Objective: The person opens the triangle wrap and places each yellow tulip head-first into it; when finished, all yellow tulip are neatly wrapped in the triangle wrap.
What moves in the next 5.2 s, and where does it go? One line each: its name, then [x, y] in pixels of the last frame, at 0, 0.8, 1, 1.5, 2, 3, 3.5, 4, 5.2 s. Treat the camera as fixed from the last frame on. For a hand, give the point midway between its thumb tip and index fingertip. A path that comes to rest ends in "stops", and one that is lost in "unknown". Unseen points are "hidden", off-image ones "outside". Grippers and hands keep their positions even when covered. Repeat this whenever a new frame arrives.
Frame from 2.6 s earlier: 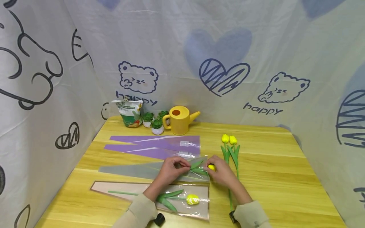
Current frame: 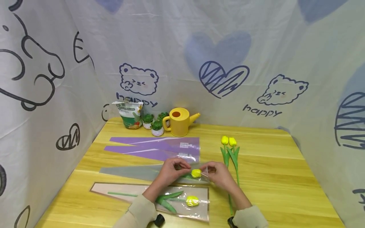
left hand: [189, 166] [189, 167] [190, 168] [190, 169] [187, 169] [187, 170] [186, 171] [187, 172] [181, 154]
right hand: [199, 169] [199, 171] [200, 171] [207, 165] [203, 169] [232, 164] [235, 170] stops

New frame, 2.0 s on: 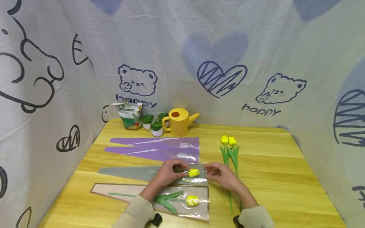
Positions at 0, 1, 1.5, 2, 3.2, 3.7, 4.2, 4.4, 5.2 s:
left hand: [187, 169] [186, 170] [186, 171] [186, 172] [180, 154] [181, 157] [181, 157] [181, 156] [179, 152]
right hand: [203, 169] [231, 163] [235, 169] stops

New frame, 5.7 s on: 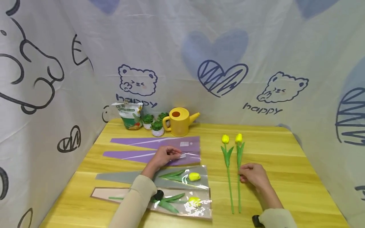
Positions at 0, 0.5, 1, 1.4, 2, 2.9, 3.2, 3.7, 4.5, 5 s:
yellow tulip: [239, 168] [243, 163] [241, 155] [239, 150] [238, 146] [213, 149] [210, 149] [207, 149] [206, 153] [206, 155]
right hand: [235, 168] [239, 158] [237, 153] [235, 149] [231, 145] [209, 149] [205, 149] [202, 149] [202, 153] [203, 153]

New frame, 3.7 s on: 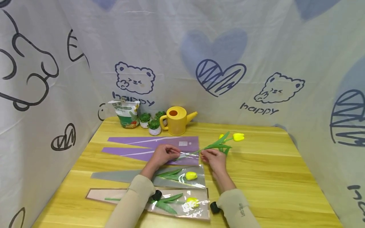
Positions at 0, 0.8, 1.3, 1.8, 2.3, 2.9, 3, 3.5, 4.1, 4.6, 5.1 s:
yellow tulip: [204, 149] [203, 152] [203, 155] [202, 155] [202, 155] [202, 156] [202, 156] [201, 154] [194, 156] [188, 155] [185, 156]
left hand: [179, 152] [182, 153] [183, 154] [183, 154] [183, 154] [183, 154] [183, 153] [183, 152] [185, 152] stops
right hand: [200, 149] [199, 152] [200, 152] [225, 139] [224, 147] [225, 150] [226, 150] [223, 150] [215, 153] [208, 153] [203, 154]

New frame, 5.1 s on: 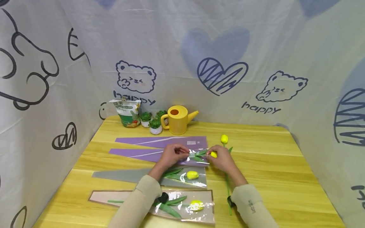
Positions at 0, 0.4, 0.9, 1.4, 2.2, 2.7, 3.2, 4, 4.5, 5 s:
yellow tulip: [186, 156] [186, 158] [186, 157] [185, 156] [179, 156] [176, 155] [174, 156] [172, 156] stops

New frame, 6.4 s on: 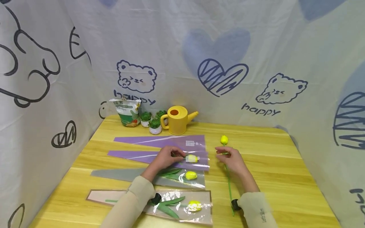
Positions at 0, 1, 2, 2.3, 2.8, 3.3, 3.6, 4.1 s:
left hand: [183, 155] [183, 145] [185, 142] stops
right hand: [213, 150] [225, 166] stops

